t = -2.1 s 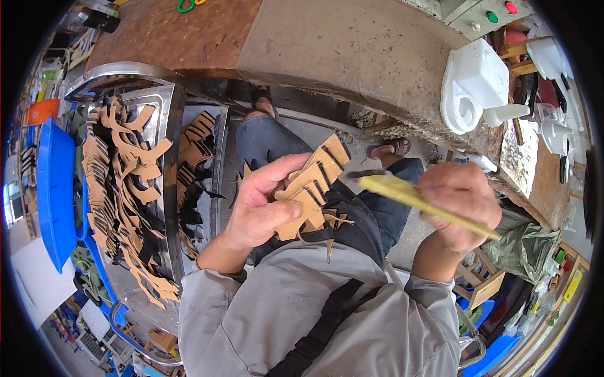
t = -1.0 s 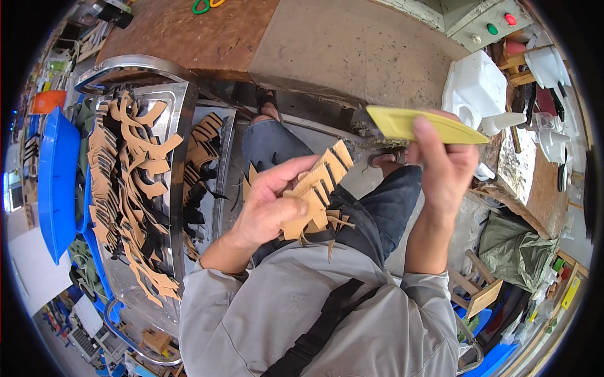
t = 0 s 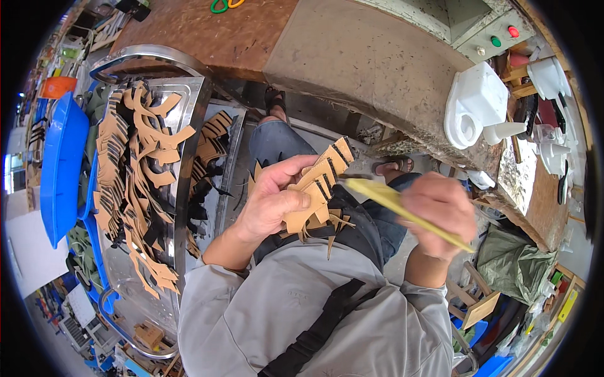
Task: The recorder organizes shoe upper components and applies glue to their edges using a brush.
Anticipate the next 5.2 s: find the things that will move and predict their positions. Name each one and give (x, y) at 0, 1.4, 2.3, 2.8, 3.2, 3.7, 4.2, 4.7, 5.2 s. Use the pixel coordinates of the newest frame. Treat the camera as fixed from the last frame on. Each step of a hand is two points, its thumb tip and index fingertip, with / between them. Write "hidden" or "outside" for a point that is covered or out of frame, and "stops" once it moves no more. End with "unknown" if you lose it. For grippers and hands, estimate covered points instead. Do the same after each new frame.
yellow glue brush: (401, 209) (479, 123) stops
stack of tan shoe uppers: (316, 193) (298, 208) (309, 214) (339, 182) (318, 144) (277, 168) (298, 245) (305, 162) (327, 169)
left hand: (306, 200)/(325, 160) (281, 205)/(296, 158) (299, 205)/(313, 135) (320, 164)/(326, 78) (307, 184)/(325, 36) (206, 108)/outside (249, 66)/(258, 58) (305, 171)/(308, 123) (342, 184)/(340, 141)
right hand: (393, 220)/(402, 197) (476, 121)/(479, 128) (373, 215)/(365, 166) (357, 248)/(385, 156) (360, 196)/(371, 157) (298, 219)/(288, 189) (341, 261)/(322, 236) (325, 200)/(313, 171) (351, 148)/(375, 111)

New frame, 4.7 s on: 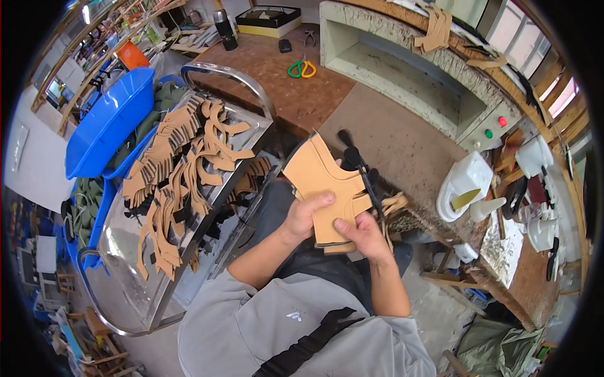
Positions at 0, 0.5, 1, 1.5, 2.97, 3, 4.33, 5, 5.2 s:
stack of tan shoe uppers: (330, 193) (346, 194) (355, 207) (356, 212) (350, 200) (347, 201) (348, 210) stops
left hand: (331, 196)/(339, 169) (353, 207)/(357, 181) (350, 211)/(362, 193) (343, 208)/(358, 199) (334, 164)/(362, 164) (334, 166)/(362, 167) (333, 198)/(349, 197) (339, 211)/(349, 201) (333, 202)/(347, 202)
right hand: (337, 223)/(332, 205) (363, 181)/(381, 164) (374, 177)/(373, 171) (382, 183)/(380, 173) (372, 184)/(377, 171) (367, 183)/(374, 170) (371, 204)/(374, 212) (365, 205)/(371, 206) (374, 202)/(379, 203)

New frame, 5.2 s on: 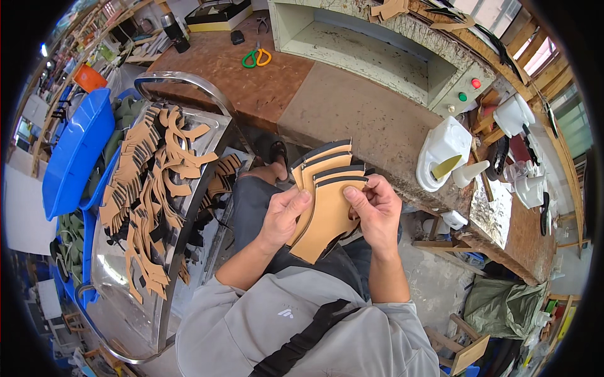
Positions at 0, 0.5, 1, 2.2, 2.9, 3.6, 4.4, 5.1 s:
yellow glue brush: (445, 167) (445, 167) (445, 167) (445, 167) (445, 167) (445, 167) (450, 193) (458, 183)
stack of tan shoe uppers: (324, 203) (323, 203) (321, 207) (320, 209) (324, 209) (324, 201) (368, 180) (383, 189)
left hand: (306, 195)/(322, 191) (303, 200)/(322, 202) (306, 205)/(321, 199) (293, 193)/(319, 184) (322, 221)/(333, 187) (320, 204)/(333, 177) (368, 182)/(382, 170) (388, 190)/(405, 179)
right hand: (350, 188)/(356, 188) (343, 188)/(346, 186) (340, 192)/(346, 190) (335, 206)/(338, 192) (333, 204)/(340, 186) (456, 176)/(463, 176) (448, 205)/(450, 193) (459, 196)/(460, 190)

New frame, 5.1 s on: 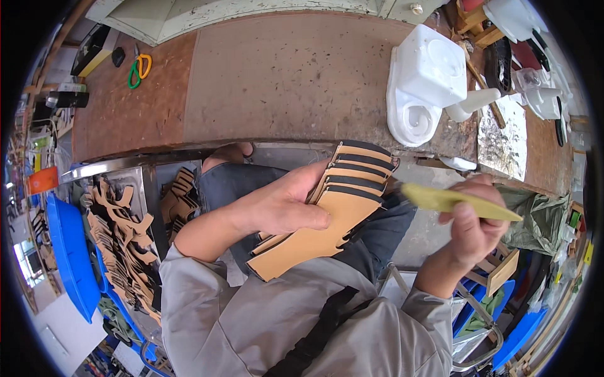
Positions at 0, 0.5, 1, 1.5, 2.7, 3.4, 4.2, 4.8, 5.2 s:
yellow glue brush: (453, 202) (415, 212) (453, 217) (440, 252) (454, 171) (427, 266) (452, 197) (446, 177) (431, 108)
stack of tan shoe uppers: (326, 212) (314, 246) (314, 251) (303, 259) (300, 255) (304, 269) (288, 256) (236, 240) (233, 254)
left hand: (330, 220)/(362, 172) (322, 258)/(354, 202) (302, 270)/(338, 208) (284, 280)/(325, 218) (289, 279)/(319, 216) (293, 288)/(325, 227) (283, 273)/(316, 213) (220, 241)/(227, 193) (217, 257)/(219, 207)
right hand: (456, 203)/(458, 192) (397, 225)/(410, 203) (452, 209)/(453, 193) (425, 240)/(431, 225) (444, 164)/(446, 154) (421, 248)/(416, 223) (457, 184)/(448, 171) (450, 169)/(446, 168) (429, 105)/(437, 110)

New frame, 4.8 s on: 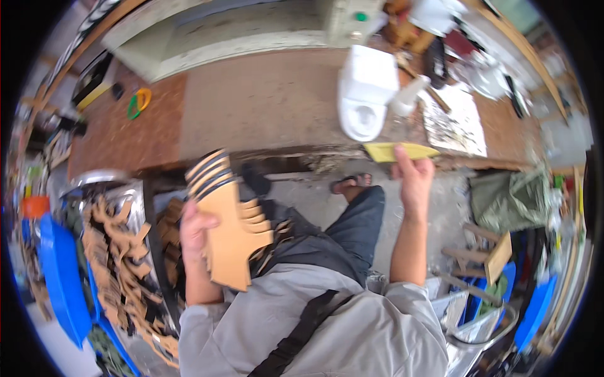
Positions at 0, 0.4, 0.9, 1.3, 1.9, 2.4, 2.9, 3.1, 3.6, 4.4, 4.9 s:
yellow glue brush: (396, 152) (376, 108) (379, 112) stops
stack of tan shoe uppers: (229, 221) (221, 244) (158, 282) (164, 356) outside (210, 345) (215, 336) (214, 331) (211, 333) (206, 336) (206, 336)
left hand: (215, 220)/(222, 183) (212, 234)/(216, 194) (230, 229)/(236, 178) (198, 264)/(190, 227) (139, 352)/(109, 320) (210, 334)/(196, 320) (212, 324)/(204, 319) (210, 343)/(207, 339) (218, 342)/(212, 344) (209, 275)/(201, 270) (270, 221)/(268, 213)
right hand: (400, 147)/(397, 149) (375, 105)/(383, 110) (329, 172)/(324, 176) (293, 177)/(273, 201) (214, 265)/(220, 280) (238, 276)/(253, 281) (219, 293)/(226, 288) (205, 309)/(208, 300) (210, 258)/(214, 258) (259, 239)/(254, 239) (297, 216)/(297, 215)

